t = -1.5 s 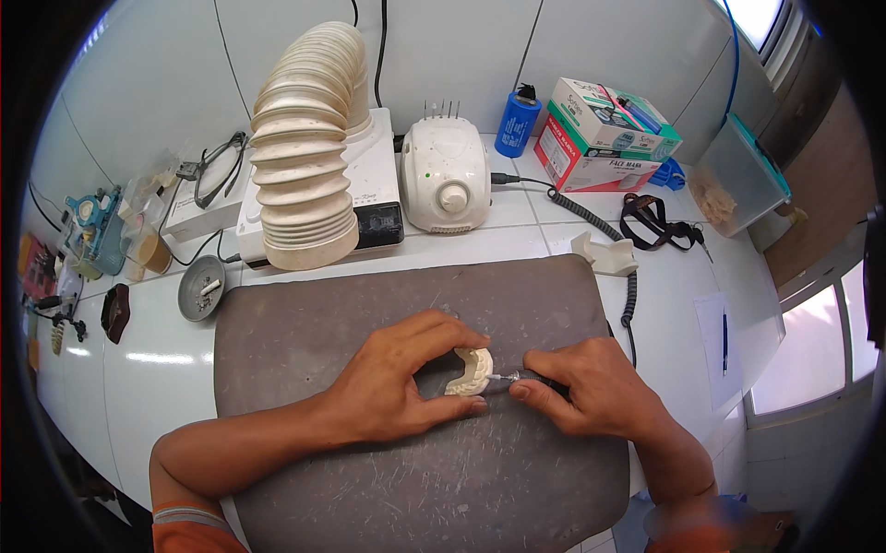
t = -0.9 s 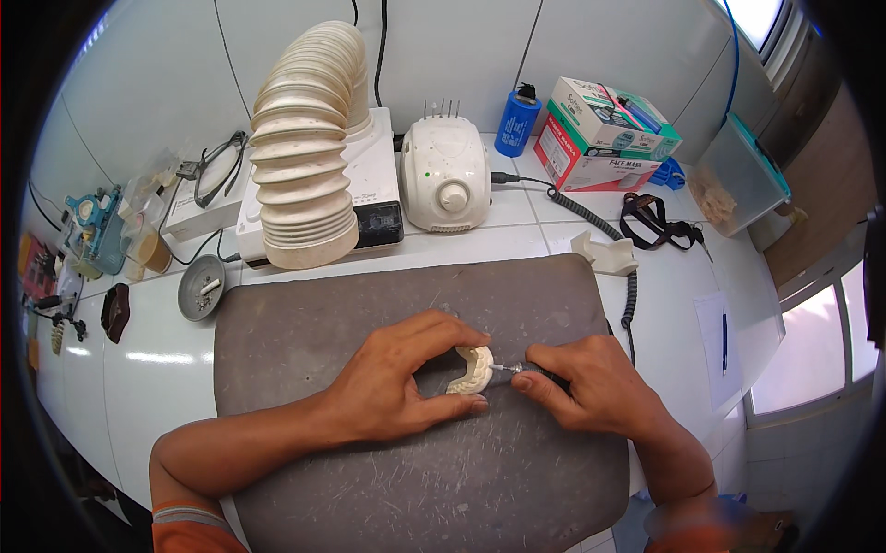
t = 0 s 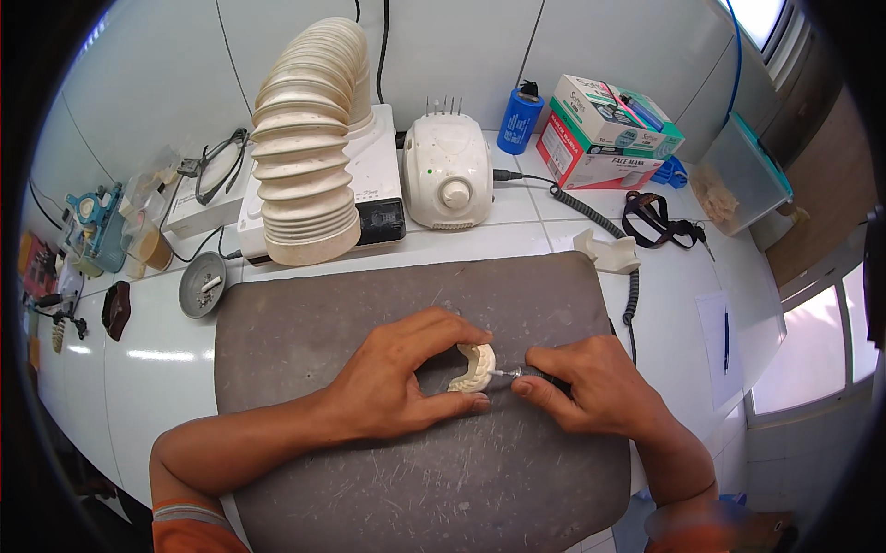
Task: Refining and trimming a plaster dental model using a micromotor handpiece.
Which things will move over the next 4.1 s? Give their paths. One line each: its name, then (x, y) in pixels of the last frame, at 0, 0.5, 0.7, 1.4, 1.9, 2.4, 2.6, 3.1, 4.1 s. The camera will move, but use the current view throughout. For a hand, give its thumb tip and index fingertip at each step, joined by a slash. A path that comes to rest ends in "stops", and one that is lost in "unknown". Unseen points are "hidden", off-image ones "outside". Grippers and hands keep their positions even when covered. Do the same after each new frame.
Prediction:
cream plaster dental model: (476, 369) (476, 371) (477, 370) (467, 353) (467, 352) (467, 352) (470, 357) (470, 358) (472, 373)
dark micromotor handpiece: (547, 379) (548, 373) (549, 372) (563, 330) (559, 337) (549, 365) (545, 374) (546, 373) (541, 383)
left hand: (483, 404)/(484, 340) (482, 406)/(485, 341) (482, 406)/(483, 340) (475, 391)/(476, 318) (473, 389)/(476, 318) (479, 394)/(472, 321) (478, 403)/(487, 325) (480, 406)/(483, 329) (483, 423)/(480, 349)
right hand: (513, 385)/(549, 384) (513, 380)/(550, 381) (513, 377)/(550, 380) (530, 329)/(558, 339) (527, 337)/(559, 341) (513, 372)/(551, 367) (509, 382)/(550, 374) (508, 383)/(549, 376) (501, 396)/(546, 381)

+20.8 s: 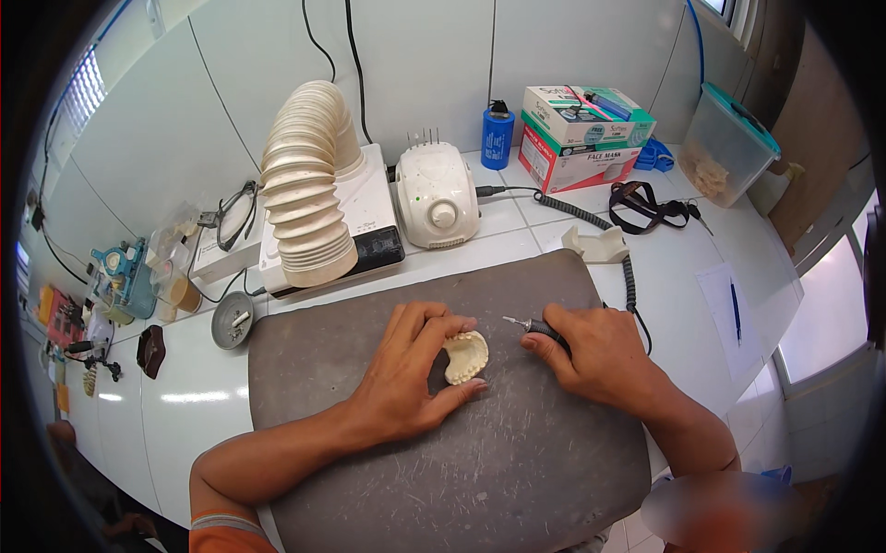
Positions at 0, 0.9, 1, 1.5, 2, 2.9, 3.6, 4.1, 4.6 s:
cream plaster dental model: (467, 357) (469, 357) (470, 357) (474, 352) (472, 352) (456, 345) (465, 348) (467, 334) (477, 351)
left hand: (473, 389)/(470, 321) (478, 389)/(477, 319) (478, 388)/(477, 318) (474, 384)/(474, 316) (474, 383)/(477, 314) (475, 380)/(465, 308) (484, 391)/(467, 317) (478, 382)/(461, 299) (483, 395)/(474, 308)

